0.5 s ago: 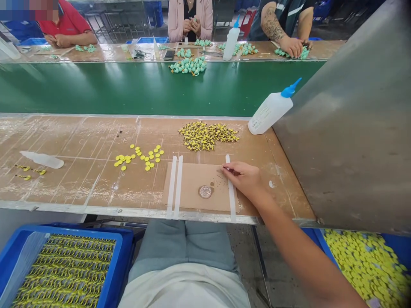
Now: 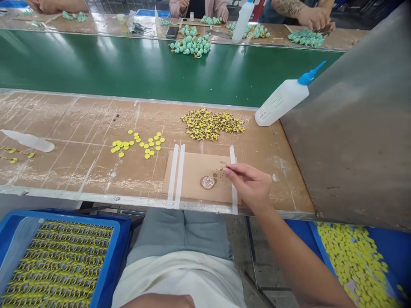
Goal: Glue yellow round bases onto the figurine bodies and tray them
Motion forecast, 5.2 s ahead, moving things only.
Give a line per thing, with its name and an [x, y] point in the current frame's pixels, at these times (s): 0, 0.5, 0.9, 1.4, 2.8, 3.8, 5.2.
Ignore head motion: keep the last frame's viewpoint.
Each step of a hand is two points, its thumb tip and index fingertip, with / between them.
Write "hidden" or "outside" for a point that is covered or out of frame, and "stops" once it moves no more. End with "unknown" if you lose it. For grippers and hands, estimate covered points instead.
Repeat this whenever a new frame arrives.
small yellow and black figurine: [221, 169] [215, 177] [213, 176] [213, 176] [213, 178] [212, 178] [200, 203]
yellow round base: hidden hidden [178, 185] [179, 179] [177, 178] [177, 179] [193, 204]
right hand: [226, 170]/[227, 167] [219, 178]/[220, 175] [218, 179]/[217, 177] [218, 179]/[217, 176] [220, 180]/[218, 176] [218, 180]/[215, 176] [207, 203]/[206, 200]

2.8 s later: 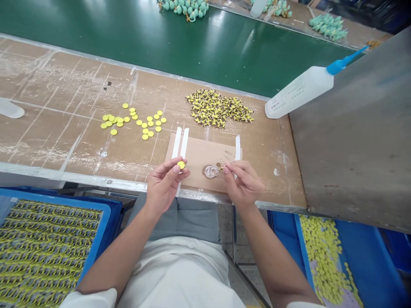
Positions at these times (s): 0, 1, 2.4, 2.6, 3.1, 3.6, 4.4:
small yellow and black figurine: [220, 167] [219, 167] [212, 194] [212, 196] [208, 199] [205, 198] [204, 200]
yellow round base: [181, 164] [180, 164] [201, 194] [203, 196] [201, 198] stops
left hand: [180, 166]/[180, 159] [179, 168]/[180, 159] [202, 202]/[201, 186] [205, 202]/[204, 187] [201, 200]/[203, 189] [199, 199]/[201, 187] [200, 203]/[200, 191]
right hand: [227, 169]/[225, 165] [224, 169]/[224, 165] [219, 194]/[221, 192] [221, 197]/[225, 196] [216, 199]/[220, 198] [213, 199]/[216, 198] [212, 201]/[215, 204]

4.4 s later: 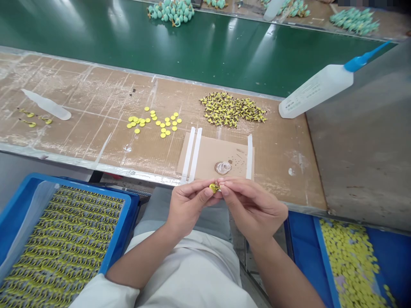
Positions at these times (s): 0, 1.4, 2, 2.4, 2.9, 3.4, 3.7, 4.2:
small yellow and black figurine: [217, 186] [222, 200] [218, 209] [223, 222] [226, 229] [223, 222] [221, 221] [218, 215]
yellow round base: [213, 187] [216, 204] [213, 215] [221, 232] [223, 240] [222, 236] [224, 235] [217, 227]
left hand: [214, 189]/[214, 181] [218, 207]/[213, 198] [217, 224]/[208, 203] [224, 248]/[217, 208] [225, 248]/[220, 221] [215, 232]/[219, 218] [215, 232]/[209, 199] [222, 237]/[205, 187]
right hand: [225, 188]/[228, 188] [223, 200]/[229, 194] [221, 211]/[227, 204] [222, 223]/[227, 214] [227, 231]/[228, 221] [221, 222]/[222, 213] [220, 222]/[220, 212] [223, 237]/[226, 240]

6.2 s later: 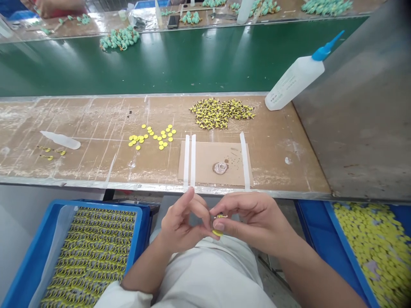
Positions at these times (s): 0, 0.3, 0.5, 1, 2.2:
small yellow and black figurine: [219, 219] [216, 221] [215, 220] [215, 221] [220, 207]
yellow round base: [216, 233] [216, 229] [215, 227] [215, 227] [216, 212]
left hand: [218, 238]/[190, 188] [219, 236]/[187, 187] [218, 234]/[188, 189] [212, 229]/[184, 181] [216, 216]/[185, 186]
right hand: [214, 223]/[210, 217] [217, 217]/[208, 213] [214, 217]/[207, 210] [211, 216]/[205, 210] [223, 208]/[225, 203]

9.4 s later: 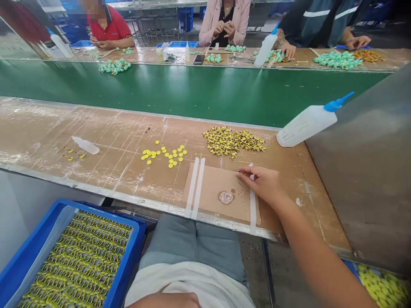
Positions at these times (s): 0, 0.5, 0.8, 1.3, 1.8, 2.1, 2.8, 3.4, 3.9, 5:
small yellow and black figurine: hidden [246, 172] [238, 188] [235, 192] [232, 193] [237, 193] [232, 194] [235, 203] [216, 210] [213, 211]
yellow round base: hidden hidden [201, 207] [200, 181] [200, 181] [200, 181] [198, 180] [207, 200] [210, 208] [209, 211]
right hand: [241, 174]/[239, 171] [247, 172]/[248, 168] [243, 190]/[245, 187] [238, 195]/[238, 193] [237, 195]/[237, 194] [241, 195]/[242, 192] [238, 197]/[236, 194] [241, 204]/[244, 200] [223, 212]/[224, 209] [218, 214]/[220, 211]

